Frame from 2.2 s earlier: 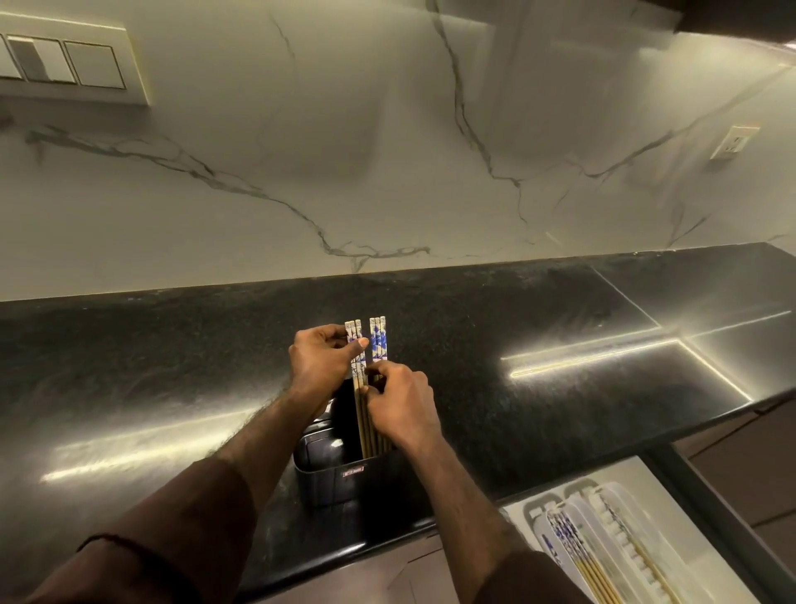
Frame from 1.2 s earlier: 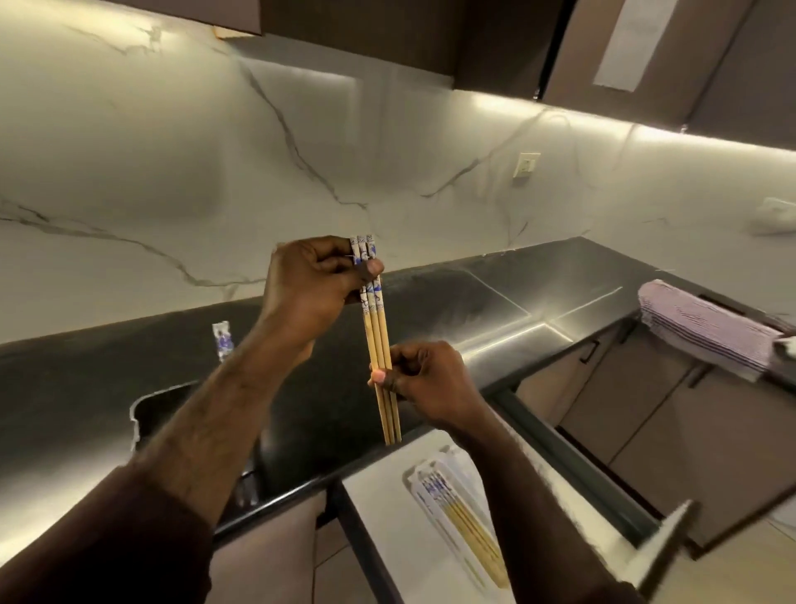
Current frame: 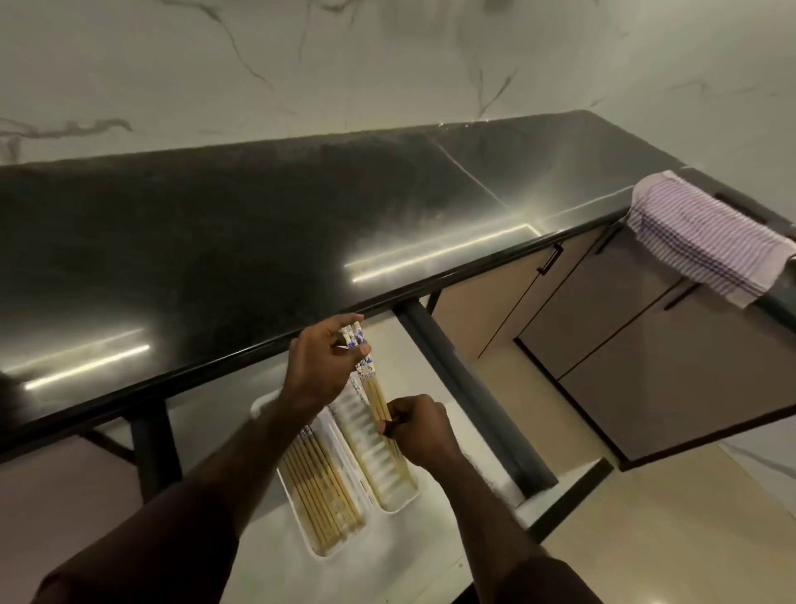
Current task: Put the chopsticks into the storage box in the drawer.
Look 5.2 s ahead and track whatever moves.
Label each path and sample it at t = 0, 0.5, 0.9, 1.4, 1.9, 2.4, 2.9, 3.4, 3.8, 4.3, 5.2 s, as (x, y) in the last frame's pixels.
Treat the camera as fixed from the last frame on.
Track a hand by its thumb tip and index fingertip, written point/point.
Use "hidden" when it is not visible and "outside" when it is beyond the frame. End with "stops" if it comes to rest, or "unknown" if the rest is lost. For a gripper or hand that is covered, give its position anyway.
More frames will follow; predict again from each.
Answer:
bunch of wooden chopsticks with blue-white tops: (377, 401) (368, 425) (361, 436) (360, 441) (360, 445) (360, 448) (362, 457) (362, 457) (362, 457) hidden hidden
left hand: (366, 348)/(361, 317) (357, 391)/(353, 364) (347, 402)/(347, 393) (349, 410)/(348, 408) (348, 412)/(348, 402) (348, 409)/(352, 402) (371, 395)/(372, 381) (359, 417)/(360, 386) (151, 404)/(158, 336) outside outside
right hand: (375, 422)/(384, 423) (370, 454)/(381, 462) (374, 448)/(377, 447) (369, 446)/(371, 441) (360, 455)/(367, 436) (366, 452)/(369, 433) (386, 433)/(386, 413) (424, 437)/(412, 401) (246, 404)/(222, 343) outside outside

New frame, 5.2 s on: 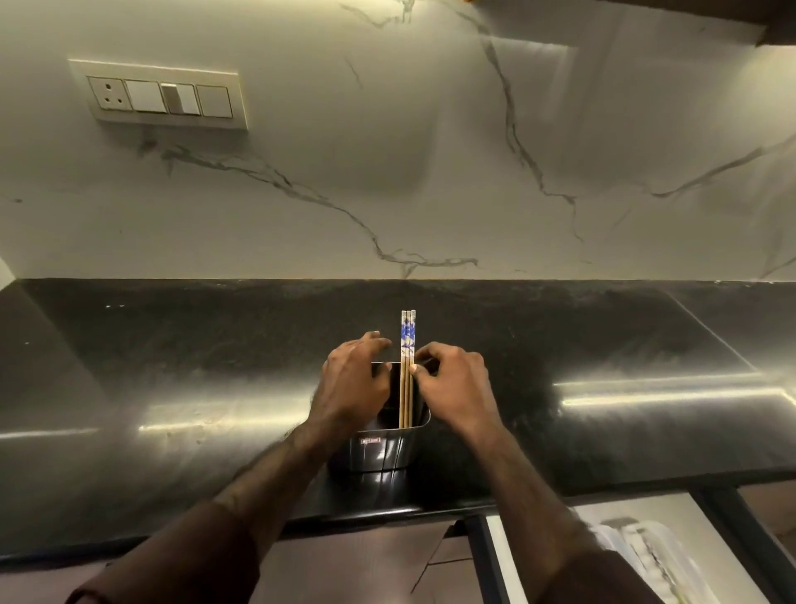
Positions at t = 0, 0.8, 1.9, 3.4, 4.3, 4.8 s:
bunch of wooden chopsticks with blue-white tops: (407, 376) (403, 374) (393, 372) (430, 380) outside outside
left hand: (386, 364)/(389, 337) (399, 340)/(396, 325) (403, 342)/(403, 336) (436, 306)/(439, 290) outside outside
right hand: (414, 365)/(412, 353) (405, 360)/(402, 355) (398, 357)/(395, 348) (425, 424)/(420, 415) outside outside

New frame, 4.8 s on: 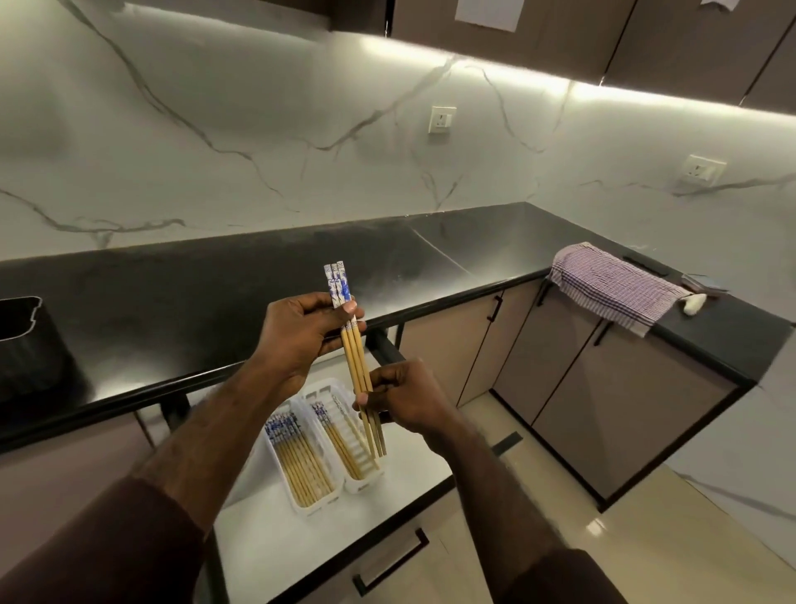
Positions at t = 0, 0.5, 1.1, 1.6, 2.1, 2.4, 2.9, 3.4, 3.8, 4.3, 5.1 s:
bunch of wooden chopsticks with blue-white tops: (356, 359) (363, 345) (354, 387) (351, 418) (347, 430) (345, 434) stops
left hand: (350, 309)/(352, 297) (359, 307)/(360, 301) (352, 358)/(348, 354) (349, 400)/(342, 399) (351, 421)/(327, 395) (352, 427)/(333, 399) (349, 426)/(341, 415) (351, 427)/(340, 404) (355, 432)/(347, 410) (355, 433)/(347, 410) (345, 432)/(345, 404)
right hand: (359, 393)/(357, 392) (365, 374)/(364, 373) (361, 411)/(355, 410) (353, 433)/(353, 435) (350, 440)/(356, 443) (353, 442)/(357, 444) (352, 440)/(352, 446) (343, 444)/(351, 441) (342, 449)/(350, 440) (343, 449)/(349, 440) (352, 444)/(359, 431)

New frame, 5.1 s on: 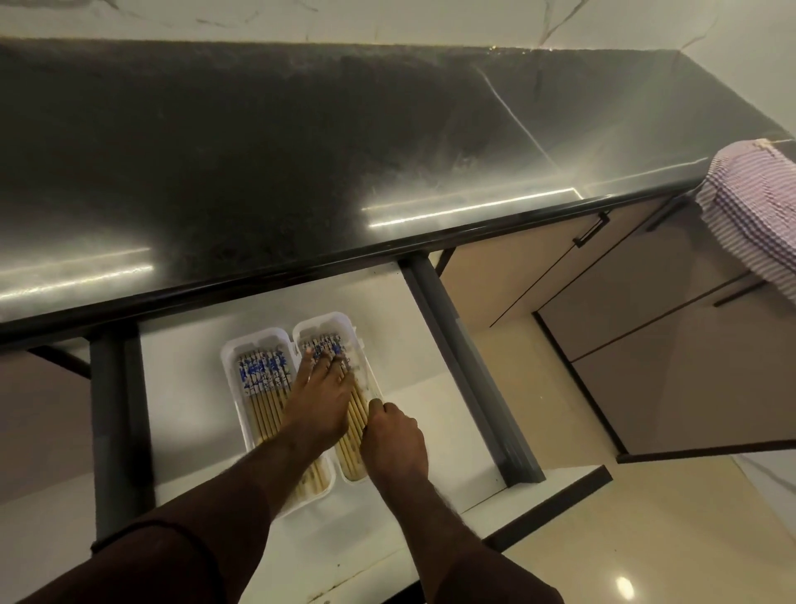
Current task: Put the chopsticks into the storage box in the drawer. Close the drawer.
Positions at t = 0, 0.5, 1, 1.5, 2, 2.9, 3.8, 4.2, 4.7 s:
kitchen drawer with black handle: (317, 430) (317, 430) (317, 430) (317, 430) (329, 446) (310, 402) (299, 353) (297, 336) (293, 317)
left hand: (345, 403)/(350, 360) (327, 419)/(316, 365) outside outside outside outside/(182, 586) (223, 464)/(150, 436) (218, 404)/(149, 370) (203, 372)/(136, 333)
right hand: (353, 426)/(366, 405) (372, 418)/(384, 407) outside/(437, 588) outside outside (346, 519)/(349, 511) (322, 426)/(322, 413) (310, 384)/(315, 375) (299, 337)/(298, 332)

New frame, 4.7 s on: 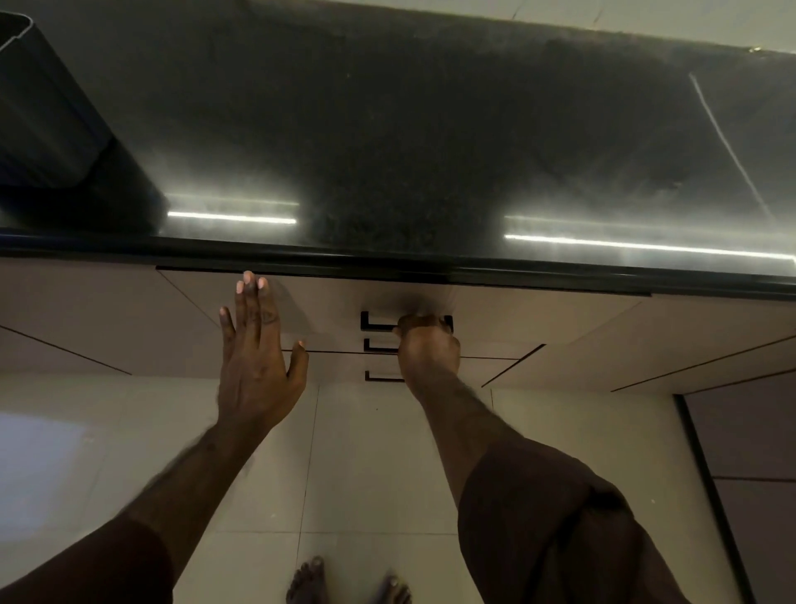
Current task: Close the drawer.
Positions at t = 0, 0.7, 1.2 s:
left hand: (303, 341)/(259, 282) (298, 333)/(257, 271) (317, 340)/(283, 272)
right hand: (404, 337)/(404, 329) (402, 326)/(404, 309) (397, 316)/(404, 304)

